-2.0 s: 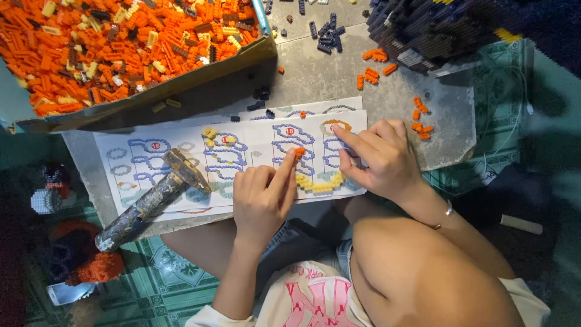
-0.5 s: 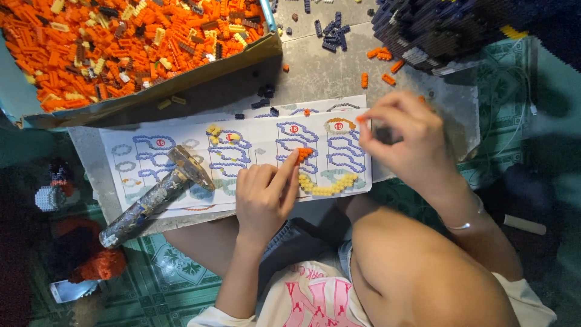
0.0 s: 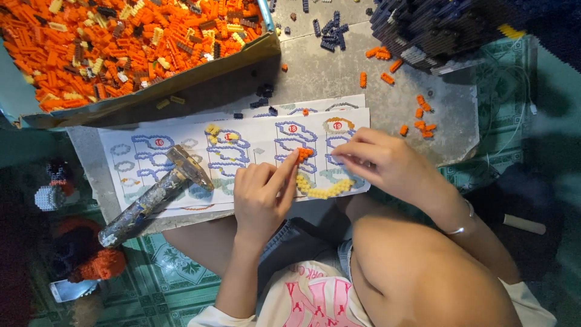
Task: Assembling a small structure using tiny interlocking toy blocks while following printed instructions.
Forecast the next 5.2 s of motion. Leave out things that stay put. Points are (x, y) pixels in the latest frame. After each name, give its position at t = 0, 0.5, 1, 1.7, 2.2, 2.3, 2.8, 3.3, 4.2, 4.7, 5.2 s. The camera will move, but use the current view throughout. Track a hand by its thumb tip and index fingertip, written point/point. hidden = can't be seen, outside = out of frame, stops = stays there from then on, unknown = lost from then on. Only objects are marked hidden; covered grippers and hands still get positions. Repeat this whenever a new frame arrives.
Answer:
curved yellow and orange block assembly: (310, 181) (302, 182) stops
small orange brick: (355, 131) (348, 142) (344, 157) (330, 155) (319, 154) (317, 154) (311, 158) (310, 158) (309, 158) (307, 158) (321, 149)
right hand: (342, 158)/(335, 153) (355, 152)/(343, 149) (348, 161)/(346, 162) (343, 162)/(337, 158) (331, 165)/(326, 163) (325, 162)/(321, 162) (316, 163)/(315, 164) (316, 162)/(315, 165) (315, 162)/(316, 164) (308, 160)/(311, 165) (326, 157)/(323, 156)

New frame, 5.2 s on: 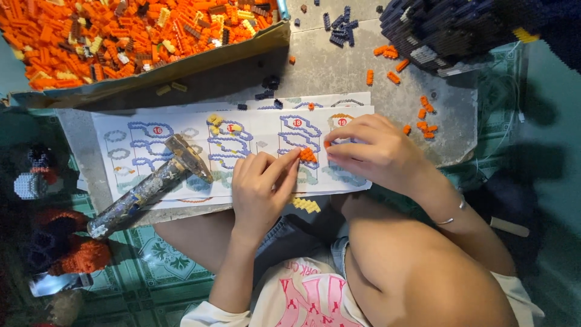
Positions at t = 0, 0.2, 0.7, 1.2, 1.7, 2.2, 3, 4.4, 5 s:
curved yellow and orange block assembly: (302, 180) (302, 180) (302, 179) (302, 180) (303, 180) (302, 180) (303, 180) (311, 193) (309, 177)
small orange brick: (327, 144) (328, 147) (316, 154) (316, 154) (317, 156) (318, 156) (316, 156) hidden hidden
tiny orange brick: (310, 106) (310, 106) (310, 106) (310, 106) (310, 106) (310, 106) (310, 106) (385, 112) (349, 135)
left hand: (298, 164)/(298, 154) (297, 164)/(297, 153) (297, 165)/(297, 154) (297, 165)/(298, 154) (297, 165)/(298, 155) (298, 165)/(296, 155) (298, 165)/(298, 154) (320, 213)/(305, 161) (323, 195)/(302, 146)
right hand: (332, 153)/(329, 152) (332, 152)/(332, 135) (318, 157)/(316, 146) (317, 160)/(316, 150) (319, 163)/(318, 150) (319, 161)/(317, 151) (317, 157)/(316, 151) (384, 121)/(392, 109) (341, 155)/(337, 152)

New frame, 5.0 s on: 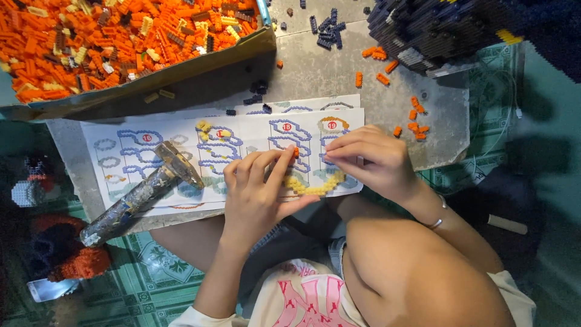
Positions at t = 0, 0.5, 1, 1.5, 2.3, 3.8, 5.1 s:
curved yellow and orange block assembly: (300, 181) (297, 182) (298, 181) (296, 181) (296, 181) (296, 173) (286, 148)
tiny orange brick: (338, 139) (312, 156) (310, 150) (297, 150) (296, 150) hidden hidden
left hand: (315, 198)/(291, 150) (314, 201)/(293, 153) (314, 202)/(293, 153) (314, 201)/(292, 153) (314, 200)/(292, 156) (309, 194)/(303, 182) (317, 180)/(315, 169)
right hand: (330, 159)/(326, 156) (317, 162)/(311, 152) (318, 156)/(308, 144) (305, 149)/(303, 145) (302, 150)/(302, 146) (403, 140)/(405, 127) (351, 169)/(347, 168)

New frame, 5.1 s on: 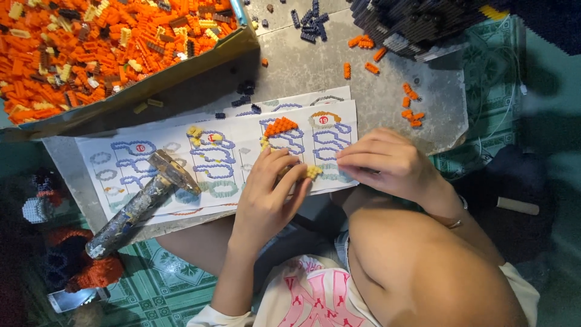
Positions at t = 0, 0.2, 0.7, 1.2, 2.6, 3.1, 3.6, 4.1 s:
curved yellow and orange block assembly: (276, 148) (274, 148) (272, 150) (270, 149) (269, 150) (261, 158) (265, 169) (265, 169)
short orange brick: hidden hidden hidden hidden (338, 161) (341, 159) (371, 118) (372, 123)
left hand: (311, 178)/(307, 167) (306, 181)/(303, 169) (310, 181)/(300, 169) (302, 179)/(295, 168) (302, 179)/(304, 167) (303, 180)/(304, 169) (245, 196)/(233, 189) (245, 194)/(236, 188)
right hand: (343, 164)/(339, 163) (342, 163)/(339, 164) (343, 163)/(340, 167) (344, 166)/(339, 170) (347, 164)/(338, 160) (344, 161)/(340, 153) (373, 118)/(376, 115) (375, 125)/(374, 120)

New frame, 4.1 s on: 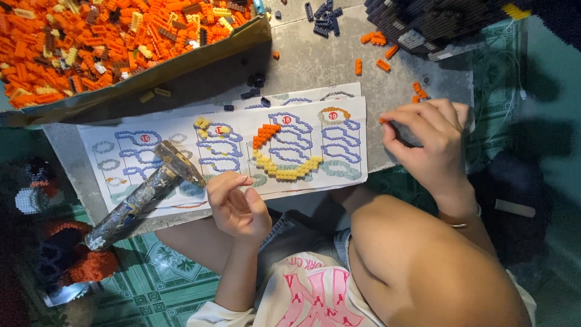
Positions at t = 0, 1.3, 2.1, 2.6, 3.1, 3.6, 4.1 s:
curved yellow and orange block assembly: (272, 163) (269, 155) (269, 154) (264, 158) (264, 157) (263, 151) (265, 149)
dark blue brick: hidden hidden hidden hidden (324, 34) (338, 77) hidden
left hand: (252, 188)/(244, 181) (316, 173)/(314, 160) (313, 170)/(311, 158) (312, 173)/(308, 165) (311, 170)/(309, 163) (314, 171)/(305, 157) (313, 170)/(307, 156)
right hand: (385, 122)/(384, 117) (363, 156)/(373, 170) (389, 96)/(381, 99) (264, 113)/(267, 98) (320, 39)/(323, 51) (336, 80)/(327, 71) (339, 150)/(339, 153)

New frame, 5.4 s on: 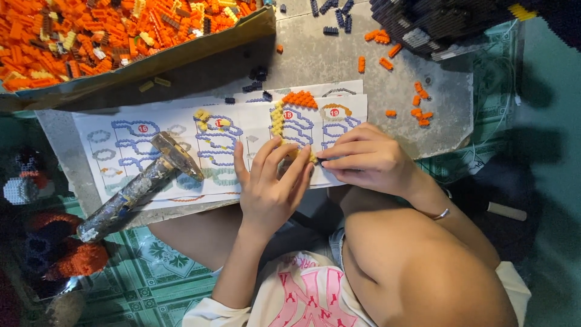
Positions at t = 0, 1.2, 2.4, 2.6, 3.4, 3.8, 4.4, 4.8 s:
curved yellow and orange block assembly: (282, 125) (282, 126) (282, 126) (281, 127) (269, 143) (265, 146) stops
dark blue brick: (320, 161) (324, 158) (323, 164) (319, 163) (321, 151) (319, 150) stops
right hand: (329, 163)/(326, 167) (329, 165)/(326, 150) (323, 165)/(323, 158) (324, 162)/(323, 163) (373, 129)/(362, 116) (382, 125)/(371, 123) (320, 102)/(316, 86) (266, 91)/(273, 81)

